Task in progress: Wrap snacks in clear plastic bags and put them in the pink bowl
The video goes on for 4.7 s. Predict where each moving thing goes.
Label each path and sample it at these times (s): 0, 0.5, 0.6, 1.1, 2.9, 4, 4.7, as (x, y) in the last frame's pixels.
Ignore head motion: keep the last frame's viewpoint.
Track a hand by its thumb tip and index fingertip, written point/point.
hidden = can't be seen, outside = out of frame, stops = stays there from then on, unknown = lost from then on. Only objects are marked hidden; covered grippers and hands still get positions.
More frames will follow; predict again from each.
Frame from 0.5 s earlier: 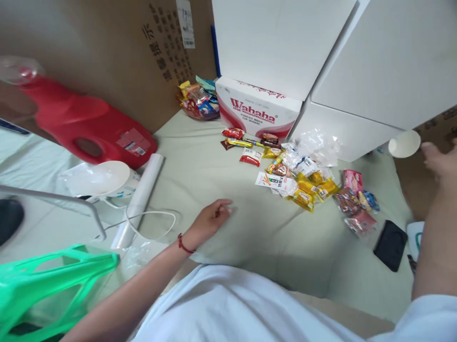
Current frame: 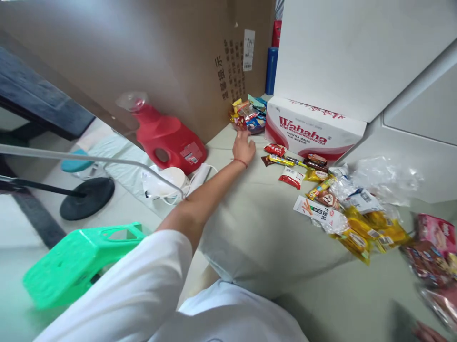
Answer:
translucent pink bowl: (249, 121) (240, 132) (234, 146) (300, 164) outside stops
bunch of mostly blue snack packets: (248, 112) (240, 123) (234, 139) (295, 174) (288, 173) stops
plastic-wrapped brown and pink snack packets: (437, 277) (437, 277) (437, 277) (437, 277) (437, 277) outside outside
left hand: (250, 143)/(252, 135) (246, 147)/(245, 143) (238, 164)/(238, 162) (278, 176)/(270, 185) (268, 262)/(266, 262) (266, 267)/(268, 264) (264, 267)/(269, 264)

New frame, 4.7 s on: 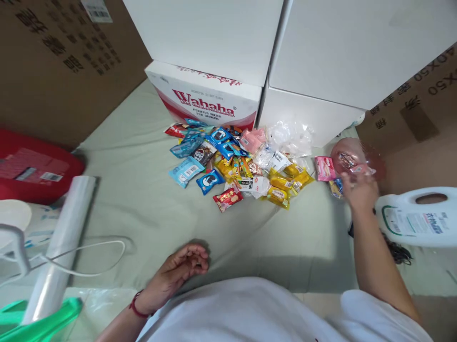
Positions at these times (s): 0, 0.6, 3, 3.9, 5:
plastic-wrapped brown and pink snack packets: (356, 167) (346, 166) hidden hidden hidden
plastic-wrapped blue snack packets: (336, 187) (348, 160) (357, 187) stops
clear plastic wrap sheet: hidden hidden (313, 171) (205, 240) (205, 243)
left hand: (196, 262)/(205, 254) (196, 261)/(205, 255) (158, 287)/(170, 281) (199, 240)/(200, 239) (211, 248)/(204, 236)
right hand: (345, 176)/(352, 173) (353, 154)/(359, 150) (310, 179)/(310, 180) (286, 174)/(294, 162) (213, 247)/(207, 246)

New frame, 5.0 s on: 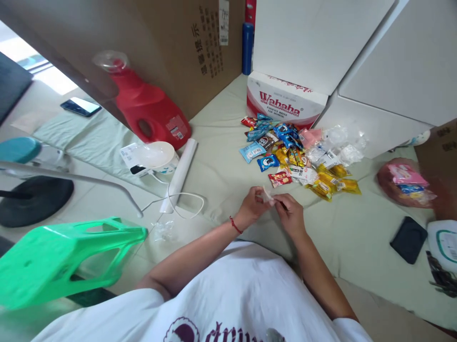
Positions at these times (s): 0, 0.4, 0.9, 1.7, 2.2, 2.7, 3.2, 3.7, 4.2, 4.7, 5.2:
clear plastic wrap sheet: (268, 197) (274, 193) (266, 196) (272, 201) (274, 202) (287, 206) (273, 202) (269, 207) (270, 207) (278, 198) (268, 197)
left hand: (273, 200)/(265, 194) (265, 197)/(257, 201) (261, 193)/(258, 199) (260, 185)/(256, 190) (262, 190)/(255, 185) (258, 187)/(254, 193) (257, 184)/(253, 188) (258, 208)/(250, 211) (247, 194)/(244, 188) (264, 213)/(265, 181) (258, 205)/(258, 207)
right hand: (275, 200)/(269, 199) (301, 202)/(299, 200) (278, 202)/(270, 202) (316, 202)/(312, 201) (292, 202)/(290, 206) (314, 205)/(311, 207) (277, 213)/(280, 201) (262, 204)/(263, 207) (305, 198)/(307, 200) (301, 196)/(301, 193) (279, 200)/(276, 196)

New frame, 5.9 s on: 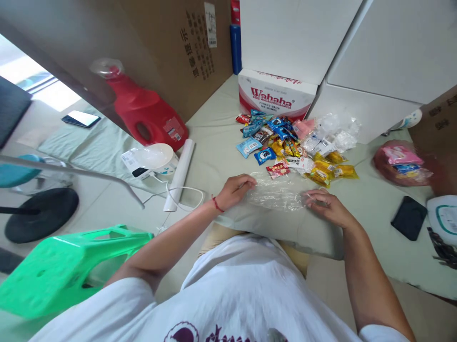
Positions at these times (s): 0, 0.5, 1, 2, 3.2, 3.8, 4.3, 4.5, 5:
clear plastic wrap sheet: (276, 195) (288, 203) (270, 209) (282, 205) (276, 204) (270, 206) (268, 207) (271, 208) (267, 205)
bunch of yellow snack sticks: hidden hidden hidden hidden (294, 139) (267, 197) (265, 198) (274, 200) (272, 196)
left hand: (254, 183)/(258, 186) (269, 198)/(273, 195) (251, 205)/(253, 191) (261, 192)/(262, 179) (260, 191)/(262, 178) (251, 190)/(257, 178) (253, 197)/(255, 181) stops
right hand: (309, 204)/(306, 205) (350, 219)/(349, 228) (282, 227)/(275, 231) (335, 192)/(329, 194) (285, 150)/(292, 146) (270, 206)/(269, 188) (267, 206)/(267, 192) (277, 207)/(274, 195) (272, 206)/(272, 190)

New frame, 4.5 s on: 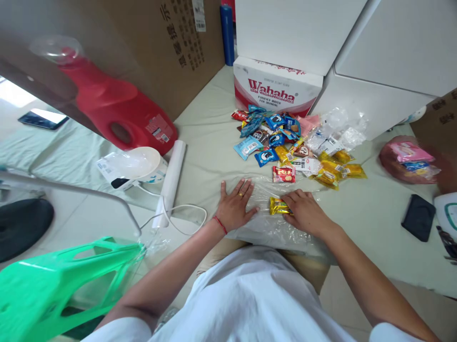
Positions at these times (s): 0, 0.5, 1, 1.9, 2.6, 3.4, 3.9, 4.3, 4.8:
clear plastic wrap sheet: (277, 216) (273, 213) (279, 214) (280, 218) (279, 211) (279, 207) (279, 207) (278, 208) (274, 206)
bunch of yellow snack sticks: (280, 206) (278, 203) (289, 206) (280, 208) (278, 207) (277, 206) (277, 207) (277, 207) (273, 209)
left hand: (259, 207)/(256, 185) (258, 208)/(255, 185) (261, 213)/(255, 186) (252, 243)/(257, 212) (256, 239)/(264, 211) (257, 216)/(262, 211) (263, 246)/(262, 205) (253, 216)/(258, 214) (244, 197)/(243, 208)
right hand: (284, 214)/(280, 201) (279, 213)/(277, 196) (294, 213)/(291, 202) (288, 247)/(286, 225) (298, 222)/(291, 221) (292, 199)/(290, 203) (288, 193)/(291, 201) (290, 198)/(288, 203) (283, 198)/(284, 202)

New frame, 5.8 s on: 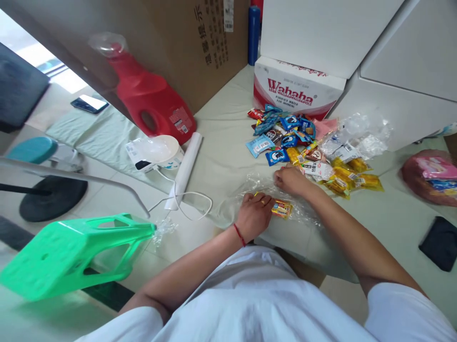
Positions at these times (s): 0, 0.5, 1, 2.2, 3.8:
clear plastic wrap sheet: (278, 203) (271, 207) (262, 204) (280, 208) hidden
bunch of yellow snack sticks: (281, 208) (272, 210) (262, 203) (281, 208) hidden
left hand: (272, 209)/(276, 203) (266, 208)/(272, 211) (244, 189)/(241, 188) (274, 206)/(268, 202) (246, 206)/(252, 203)
right hand: (276, 182)/(278, 182) (276, 209)/(262, 203) (273, 215)/(257, 210) (297, 216)/(293, 215) outside

